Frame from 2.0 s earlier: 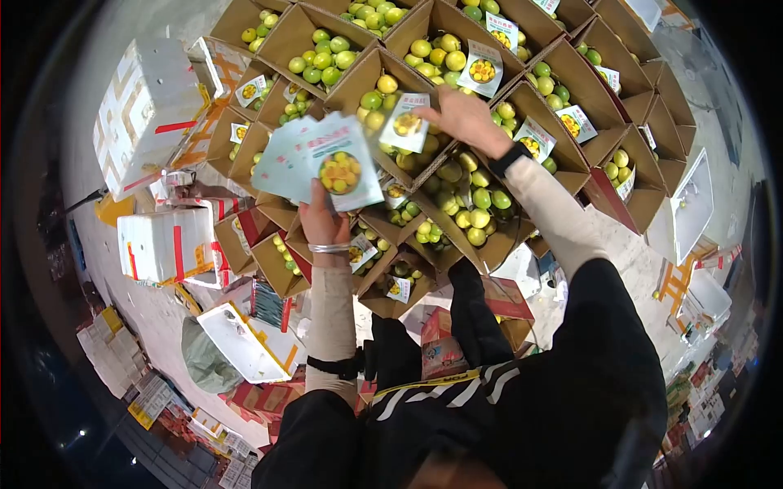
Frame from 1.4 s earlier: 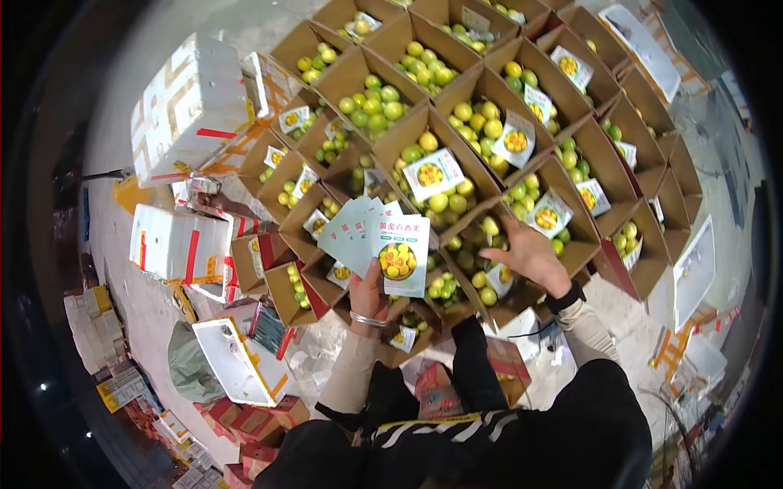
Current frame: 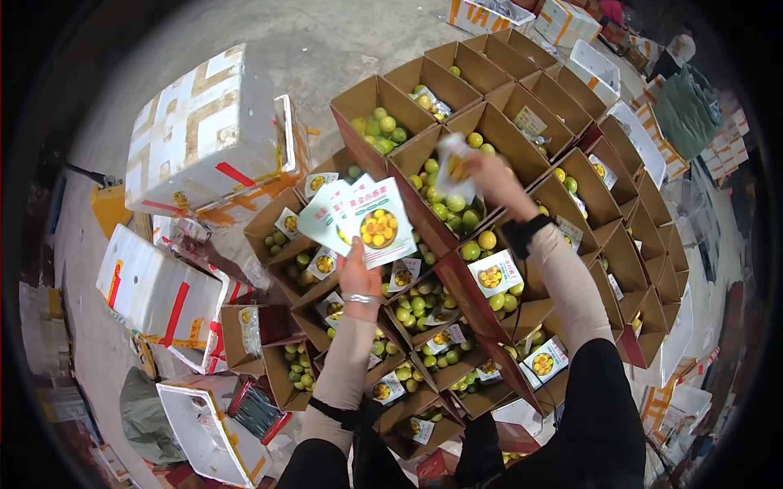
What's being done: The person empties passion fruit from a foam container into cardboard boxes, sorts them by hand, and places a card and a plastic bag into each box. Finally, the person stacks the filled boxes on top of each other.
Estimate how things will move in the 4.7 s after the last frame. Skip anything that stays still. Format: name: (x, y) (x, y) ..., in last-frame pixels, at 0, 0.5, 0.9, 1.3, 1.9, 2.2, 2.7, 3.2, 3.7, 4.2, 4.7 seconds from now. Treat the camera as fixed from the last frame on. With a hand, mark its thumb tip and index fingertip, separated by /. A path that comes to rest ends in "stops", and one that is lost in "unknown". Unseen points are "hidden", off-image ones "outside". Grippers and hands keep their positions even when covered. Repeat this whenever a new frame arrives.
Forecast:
fanned stack of printed cards: (361, 220) (320, 311) (230, 388) (226, 350) (243, 355) (244, 355) (241, 356) (247, 347) (253, 339) stops
printed passion fruit card: (455, 167) (459, 143) (376, 125) hidden hidden hidden hidden hidden hidden hidden hidden
bunch of clear bagged plastic spoons: hidden hidden hidden (258, 331) (258, 331) (261, 324) (246, 338) (200, 345) (274, 322) (304, 345) (318, 364)
left hand: (357, 238)/(354, 227) (317, 328)/(312, 318) (231, 397)/(228, 392) (219, 364)/(212, 354) (231, 371)/(221, 363) (232, 370)/(221, 362) (230, 369)/(220, 361) (217, 349)/(214, 339) (288, 327)/(290, 315) (310, 354)/(312, 338) (320, 376)/(325, 360)
right hand: (473, 167)/(468, 167) (469, 134)/(476, 133) (389, 137)/(392, 134) (302, 244)/(300, 234) (259, 331)/(260, 322) (267, 347)/(261, 339) (250, 327)/(242, 320) (217, 340)/(212, 330) (295, 300)/(293, 289) (320, 181)/(335, 177) (308, 178)/(318, 176)

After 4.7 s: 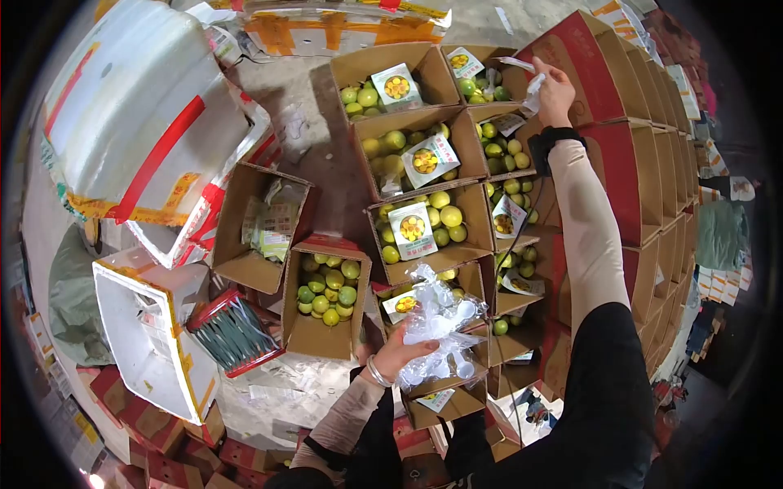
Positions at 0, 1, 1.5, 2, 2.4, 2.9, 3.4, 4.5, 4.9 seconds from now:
bunch of clear bagged plastic spoons: (440, 328) (440, 348) (444, 351) (484, 366) (544, 348) (544, 388) (543, 414) (508, 426) (559, 411)
left hand: (433, 346)/(422, 312) (436, 360)/(427, 327) (433, 364)/(427, 327) (474, 376)/(462, 343) (532, 360)/(522, 325) (538, 390)/(524, 359) (536, 421)/(525, 395) (496, 421)/(483, 393) (551, 406)/(542, 380)
right hand: (531, 59)/(534, 65) (430, 163)/(419, 148) (507, 130)/(513, 121) (477, 225)/(479, 197) (554, 289)/(548, 288) (570, 289)/(581, 273) (566, 360)/(566, 356) (493, 446)/(489, 434) (554, 422)/(546, 420)

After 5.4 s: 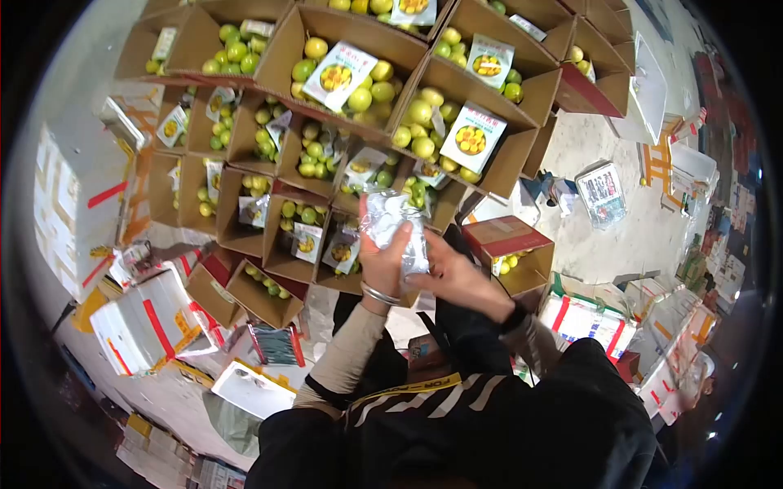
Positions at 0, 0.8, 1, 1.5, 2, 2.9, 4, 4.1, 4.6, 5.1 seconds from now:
bunch of clear bagged plastic spoons: (394, 232) (552, 83) (534, 77) (566, 119) (582, 117) (565, 37) (471, 44) (479, 13) hidden hidden
left hand: (407, 225)/(367, 194) (557, 70)/(537, 59) (540, 65)/(530, 58) (572, 104)/(554, 92) (592, 109)/(569, 83) (575, 30)/(555, 26) (479, 24)/(471, 30) (474, 4)/(465, 5) outside (329, 130)/(319, 125)
right hand: (423, 263)/(431, 229) (581, 106)/(574, 110) (594, 95)/(590, 100) (583, 124)/(570, 127) (596, 116)/(590, 123) (623, 67)/(623, 69) (524, 5)/outside (512, 15)/outside outside outside

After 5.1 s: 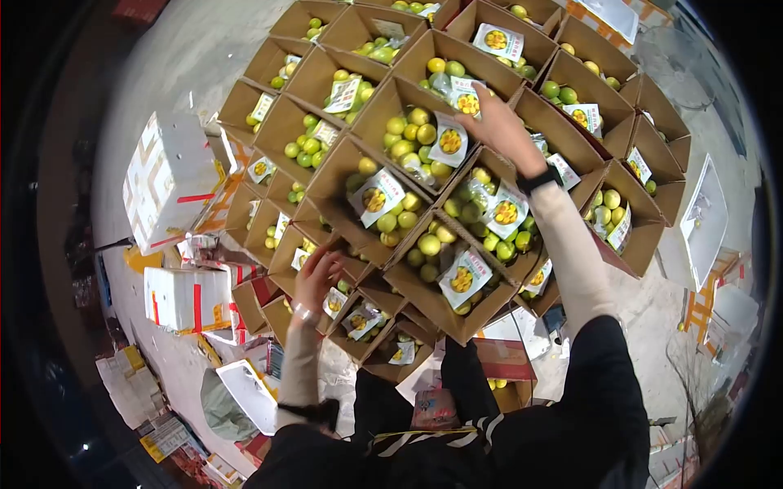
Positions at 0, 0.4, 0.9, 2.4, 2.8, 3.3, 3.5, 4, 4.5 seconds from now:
bunch of clear bags and cards: hidden hidden hidden hidden (252, 292) (219, 348) (222, 356) (278, 278) (293, 271)
left hand: (329, 262)/(330, 251) (169, 427)/(167, 420) (243, 308)/(245, 307) (272, 282)/(273, 280) (255, 299)/(253, 297) (210, 347)/(212, 340) (212, 354)/(219, 338) (262, 273)/(279, 255) (278, 263)/(296, 251)
right hand: (464, 110)/(472, 83) (379, 419)/(380, 398) (271, 348)/(276, 337) (316, 351)/(324, 349) (311, 354)/(319, 351) (252, 364)/(256, 344) (199, 348)/(210, 327) (270, 194)/(278, 197) (276, 206)/(288, 199)

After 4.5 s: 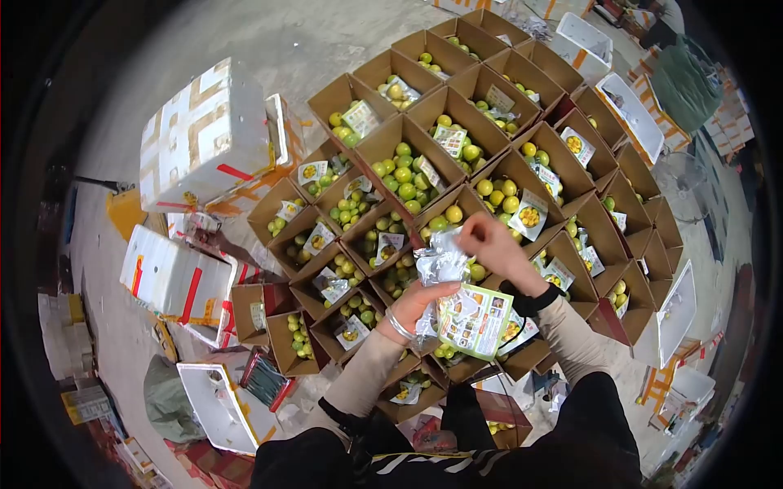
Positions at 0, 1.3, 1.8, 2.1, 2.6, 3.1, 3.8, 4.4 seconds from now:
bunch of clear bags and cards: (459, 297) (319, 262) (304, 275) (308, 295) (359, 449) (412, 461) (303, 384) hidden
small clear bag with spoon: hidden hidden (302, 197) (305, 124) hidden hidden hidden hidden
left hand: (452, 286)/(463, 279) (317, 251)/(327, 245) (300, 270)/(302, 252) (313, 291)/(316, 277) (360, 456)/(368, 454) (419, 458)/(424, 454) (302, 382)/(302, 379) (290, 343)/(275, 324)
right hand: (461, 232)/(469, 230) (333, 268)/(335, 252) (318, 223)/(325, 222) (316, 144)/(336, 140) (391, 437)/(387, 435) (501, 450)/(508, 453) (381, 432)/(383, 429) (392, 374)/(395, 389)

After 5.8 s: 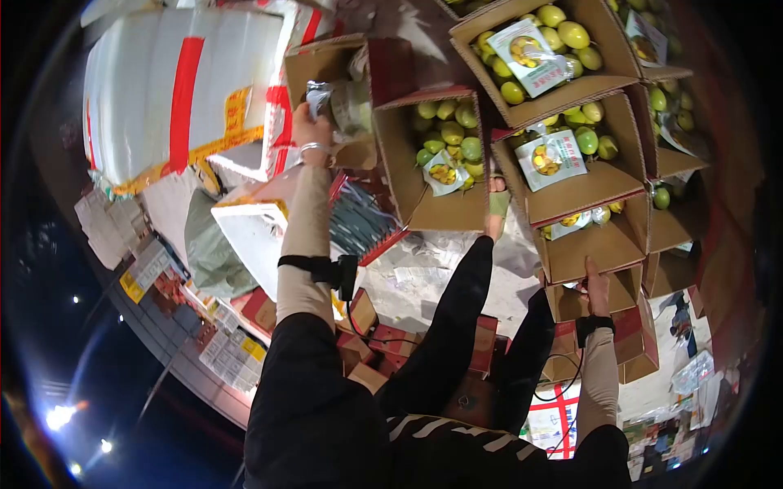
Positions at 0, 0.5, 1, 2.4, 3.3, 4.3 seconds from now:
small clear bag with spoon: (318, 98) (346, 112) hidden hidden hidden hidden
cardboard box of passion fruit: (434, 159) (434, 159) (428, 156) (436, 173) (541, 244) (494, 182)
cardboard box of passion fruit: (593, 293) (595, 293) (595, 292) (599, 297) (574, 402) (546, 457)
cardboard box of passion fruit: (590, 238) (590, 238) (591, 231) (589, 235) (529, 389) (557, 416)
cardboard box of passion fruit: (573, 159) (573, 159) (573, 159) (573, 159) (573, 159) (549, 270)
left hand: (319, 116)/(308, 106) (357, 128)/(334, 118) (499, 191)/(486, 166) (489, 210)/(480, 205) (590, 220)/(597, 220) (524, 252)/(512, 241)
right hand: (589, 258)/(584, 273) (588, 258)/(584, 272) (589, 255)/(584, 262) (582, 277)/(580, 278) (530, 432)/(532, 431) (539, 451)/(538, 448)

